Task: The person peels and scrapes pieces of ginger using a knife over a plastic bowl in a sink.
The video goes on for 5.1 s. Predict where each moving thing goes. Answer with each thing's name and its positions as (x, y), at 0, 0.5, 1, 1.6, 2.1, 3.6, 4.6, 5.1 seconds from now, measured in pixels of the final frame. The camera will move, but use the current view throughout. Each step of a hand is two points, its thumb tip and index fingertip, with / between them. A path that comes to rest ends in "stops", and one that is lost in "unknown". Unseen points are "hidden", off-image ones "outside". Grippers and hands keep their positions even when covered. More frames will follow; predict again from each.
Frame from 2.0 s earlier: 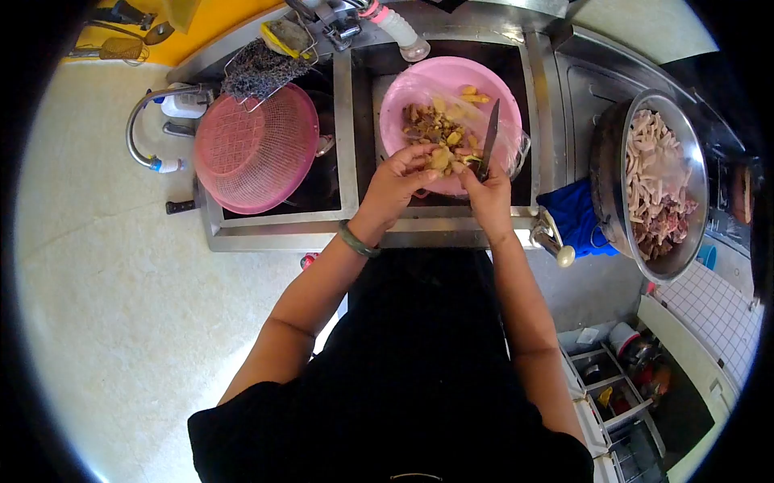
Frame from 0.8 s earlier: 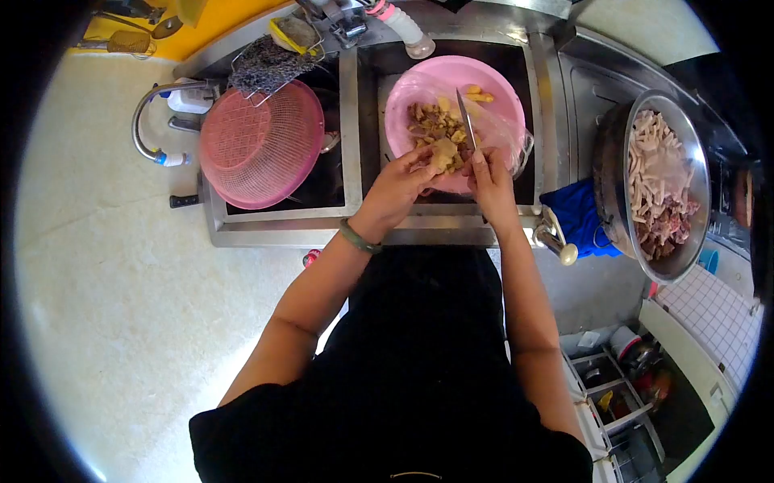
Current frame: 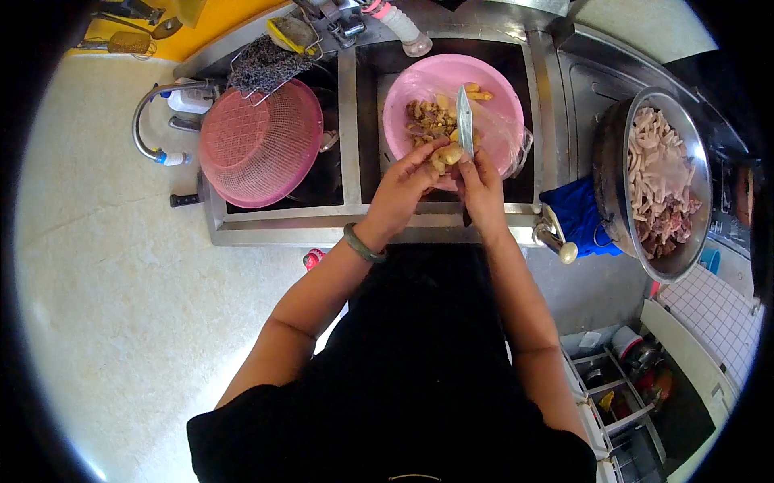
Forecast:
small knife with black handle: (467, 146) (473, 148) (463, 154) (454, 146) (447, 145) (444, 150) (449, 137) (455, 134)
knobby piece of ginger: (445, 157) (446, 155) (442, 156) (435, 154) (433, 146) (424, 144) (437, 141) (435, 135)
left hand: (438, 175)/(445, 144) (445, 173)/(442, 144) (433, 166)/(434, 148) (433, 162)/(432, 143) (428, 152)/(430, 134) (433, 146)/(428, 136) (435, 145)/(437, 131) (428, 145)/(429, 123)
right hand: (463, 155)/(454, 155) (473, 158)/(466, 155) (463, 166)/(460, 153) (453, 156)/(453, 136) (447, 160)/(444, 149) (456, 163)/(460, 135) (451, 146)/(451, 155) (451, 147)/(441, 168)

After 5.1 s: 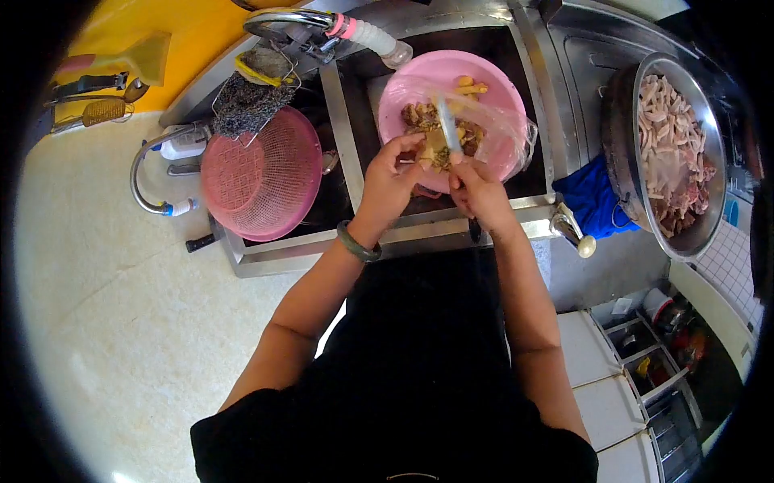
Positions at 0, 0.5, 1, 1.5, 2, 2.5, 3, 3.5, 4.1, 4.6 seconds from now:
small knife with black handle: (453, 145) (445, 152) (460, 139) (444, 158) (444, 153) (447, 154) (431, 174) (437, 181) (442, 196) (437, 196)
knobby piece of ginger: (433, 150) (436, 163) (432, 170) (431, 173) (432, 173) (424, 163) (420, 176) (423, 183) (421, 177) (418, 178)
left hand: (427, 163)/(424, 137) (424, 165)/(437, 153) (421, 172)/(432, 161) (423, 180)/(436, 177) (415, 172)/(429, 182) (417, 160)/(427, 160) (411, 151)/(429, 155) (416, 161)/(436, 163) (413, 157)/(431, 163) (414, 153)/(431, 161)
right hand: (451, 160)/(445, 182) (455, 167)/(450, 138) (463, 163)/(463, 142) (454, 175)/(451, 149) (451, 166)/(453, 154) (439, 165)/(443, 162) (413, 197)/(437, 172) (416, 202)/(440, 183) (414, 210)/(442, 186) (407, 205)/(435, 188)

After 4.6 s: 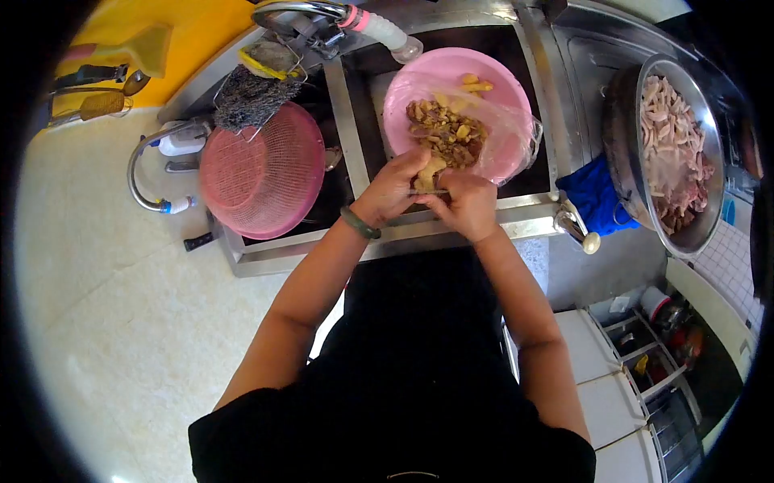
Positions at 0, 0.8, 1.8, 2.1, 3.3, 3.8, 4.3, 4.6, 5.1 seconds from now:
small knife with black handle: (446, 192) (439, 188) (435, 180) (444, 163) (453, 138) (443, 141) (451, 138) (457, 139) (463, 138)
knobby piece of ginger: (427, 174) (421, 169) (423, 167) (431, 159) (432, 158) (436, 156) (439, 153) (443, 147) (447, 148)
left hand: (424, 149)/(440, 157) (417, 147)/(430, 152) (424, 149)/(434, 152) (421, 141)/(432, 150) (435, 170)/(433, 155) (434, 164)/(434, 149) (439, 160)/(441, 147) (440, 151)/(448, 146) (446, 153)/(451, 145)
right hand: (416, 201)/(443, 184) (413, 196)/(438, 180) (418, 186)/(439, 168) (430, 168)/(445, 158) (454, 150)/(459, 150) (456, 152)/(460, 147) (459, 149)/(461, 148) (460, 149)/(462, 141) (466, 153)/(470, 149)

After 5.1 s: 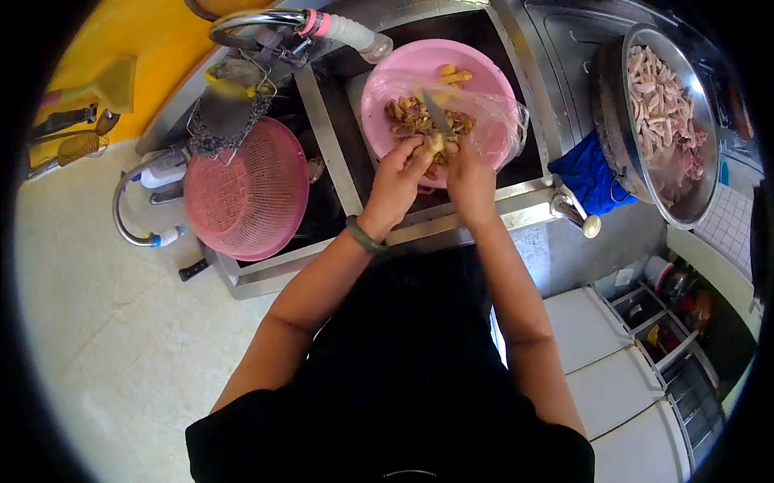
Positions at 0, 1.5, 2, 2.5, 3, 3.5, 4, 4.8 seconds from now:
small knife with black handle: (446, 133) (457, 136) (449, 148) (443, 153) (445, 147) (432, 152) (429, 145) (437, 134)
knobby piece of ginger: (431, 146) (427, 154) (431, 162) (429, 161) (423, 160) (408, 155) (409, 153) (422, 145)
left hand: (430, 152)/(434, 142) (422, 169)/(419, 159) (426, 176)/(423, 171) (419, 173)/(417, 168) (418, 175)/(414, 165) (409, 167)/(401, 142) (414, 162)/(402, 140) (419, 151)/(414, 138)
right hand: (452, 149)/(455, 144) (457, 147)/(450, 157) (451, 155)/(441, 170) (443, 163)/(438, 174) (445, 155)/(436, 172) (433, 159)/(434, 175) (434, 156)/(434, 173) (445, 144)/(438, 159)

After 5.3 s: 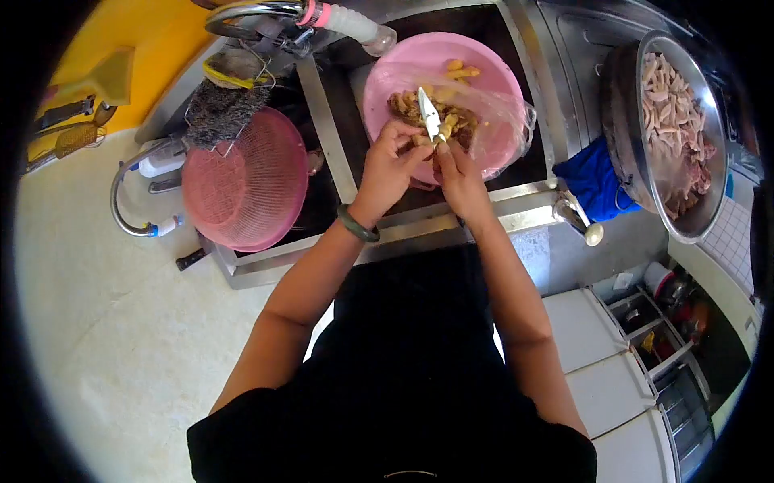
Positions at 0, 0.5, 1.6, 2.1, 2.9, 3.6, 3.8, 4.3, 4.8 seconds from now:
small knife with black handle: (437, 134) (432, 142) (448, 149) (456, 145) (444, 151) stops
knobby piece of ginger: (426, 141) (425, 150) (447, 157) (437, 159) (432, 161) (437, 168) (435, 167) (439, 169) (441, 161)
left hand: (427, 146)/(418, 134) (428, 162)/(419, 147) (424, 163)/(425, 152) (420, 164)/(431, 152) (420, 170)/(423, 158) (431, 173)/(431, 164) (432, 174)/(432, 165) stops
right hand: (442, 144)/(436, 162) (435, 146)/(426, 164) (436, 170)/(456, 160) (439, 174)/(464, 167) (430, 184)/(453, 166) (433, 181)/(449, 175) (432, 179)/(448, 177) (439, 182)/(442, 175) (436, 175)/(447, 170)

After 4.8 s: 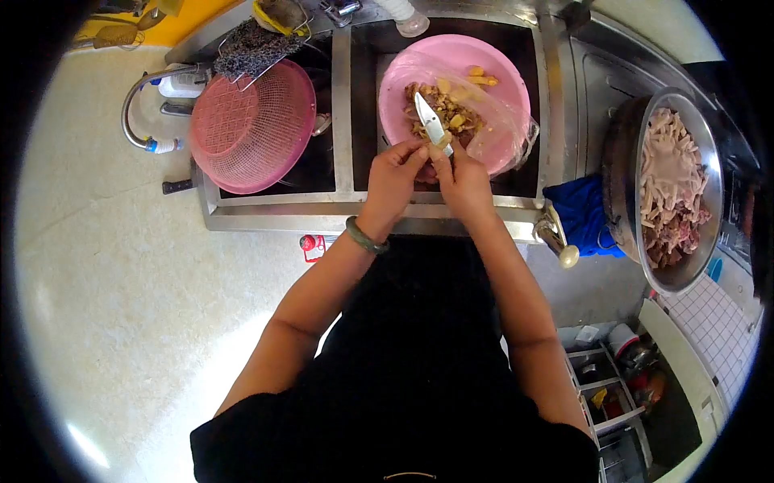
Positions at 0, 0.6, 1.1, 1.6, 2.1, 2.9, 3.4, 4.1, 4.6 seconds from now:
small knife with black handle: (440, 140) (442, 136) (440, 145) (435, 155) (426, 166) (438, 151) (438, 150) (445, 144) (451, 142)
knobby piece of ginger: (438, 145) (419, 142) (421, 152) (428, 154) (428, 152) (420, 149) (422, 147) (427, 146) (430, 143)
left hand: (426, 150)/(434, 145) (404, 149)/(416, 138) (404, 157)/(421, 151) (412, 161)/(426, 156) (412, 158)/(421, 157) (411, 156)/(422, 157) (413, 153)/(425, 155) (420, 150)/(432, 152) (425, 150)/(436, 153)
right hand: (430, 155)/(442, 157) (428, 149)/(437, 145) (414, 163)/(436, 159) (420, 164)/(438, 162) (420, 167)/(434, 177) (415, 157)/(434, 163) (418, 156)/(437, 160) (426, 150)/(440, 163) (429, 147)/(448, 154)

